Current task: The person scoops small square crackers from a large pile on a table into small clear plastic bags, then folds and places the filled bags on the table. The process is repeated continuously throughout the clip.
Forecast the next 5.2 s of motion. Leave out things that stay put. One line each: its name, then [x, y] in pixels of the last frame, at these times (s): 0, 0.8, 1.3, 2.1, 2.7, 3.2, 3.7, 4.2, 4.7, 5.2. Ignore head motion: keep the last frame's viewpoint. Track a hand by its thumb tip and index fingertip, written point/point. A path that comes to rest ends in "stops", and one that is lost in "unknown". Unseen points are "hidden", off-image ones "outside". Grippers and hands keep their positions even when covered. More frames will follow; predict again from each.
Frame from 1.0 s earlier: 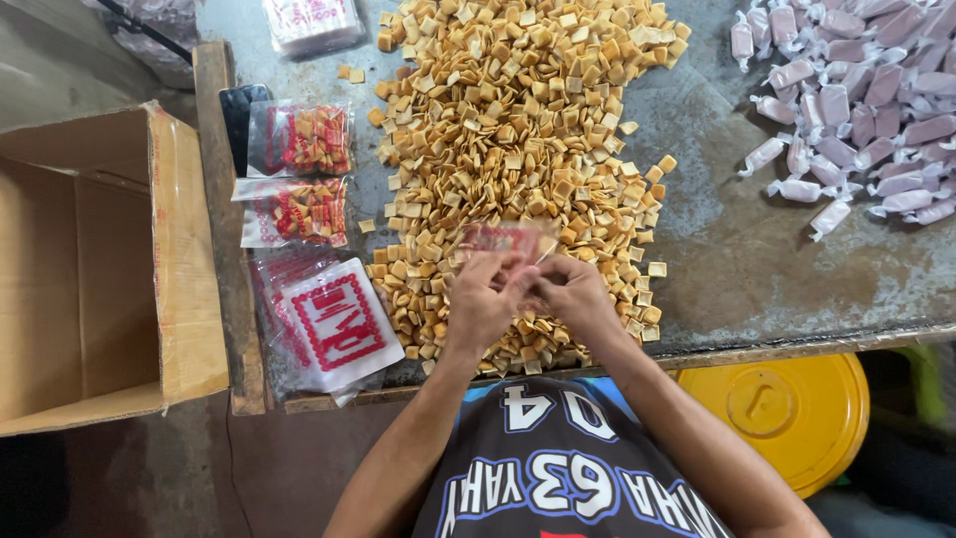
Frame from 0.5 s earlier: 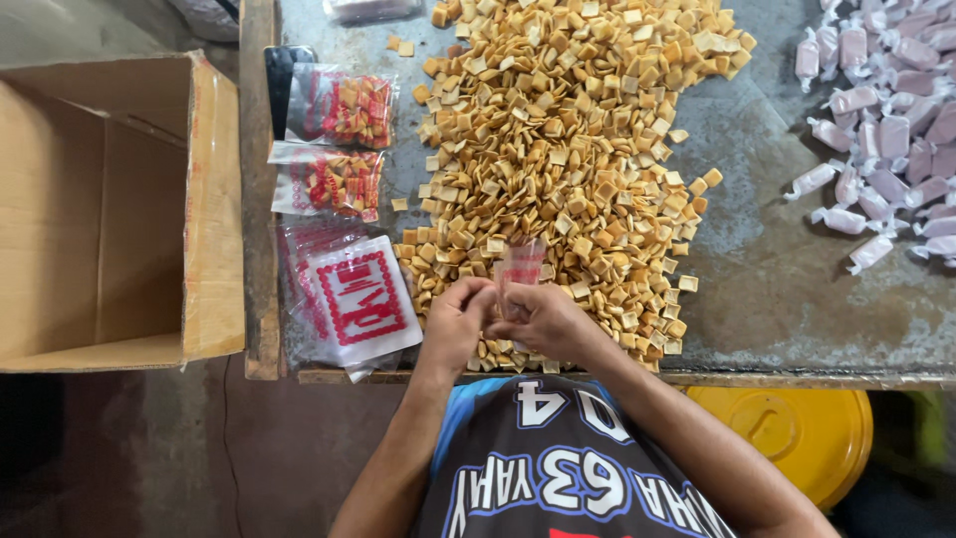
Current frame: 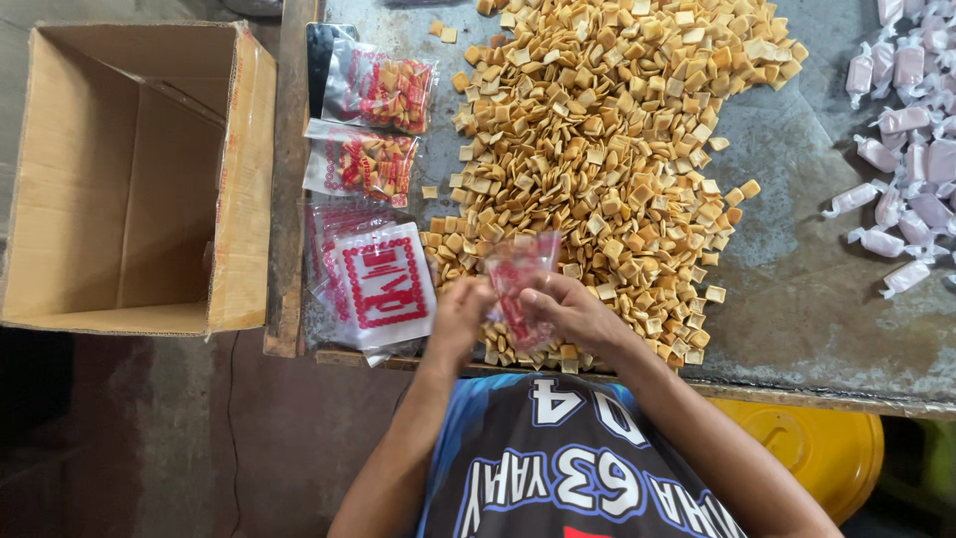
clear plastic bag with red print: [524, 284] [569, 270] [615, 276] [597, 261] [674, 241] [719, 240] [676, 246] [663, 253] [675, 252] [655, 252]
handful of square crackers: hidden hidden hidden hidden hidden [616, 283] [556, 263] [531, 281] [548, 280] [517, 294]
left hand: [489, 293]/[496, 294] [612, 300]/[588, 272] [604, 285]/[619, 288] [564, 283]/[572, 214] [584, 293]/[597, 275] [633, 328]/[647, 308] [578, 275]/[577, 260] [542, 293]/[541, 273] [567, 292]/[565, 288] [527, 307]/[529, 289]
right hand: [519, 297]/[519, 315] [575, 284]/[569, 283] [637, 261]/[640, 262] [626, 256]/[629, 263] [708, 255]/[693, 236] [752, 246]/[738, 225] [713, 260]/[691, 235] [696, 268]/[681, 251] [709, 257]/[688, 240] [689, 259]/[663, 244]

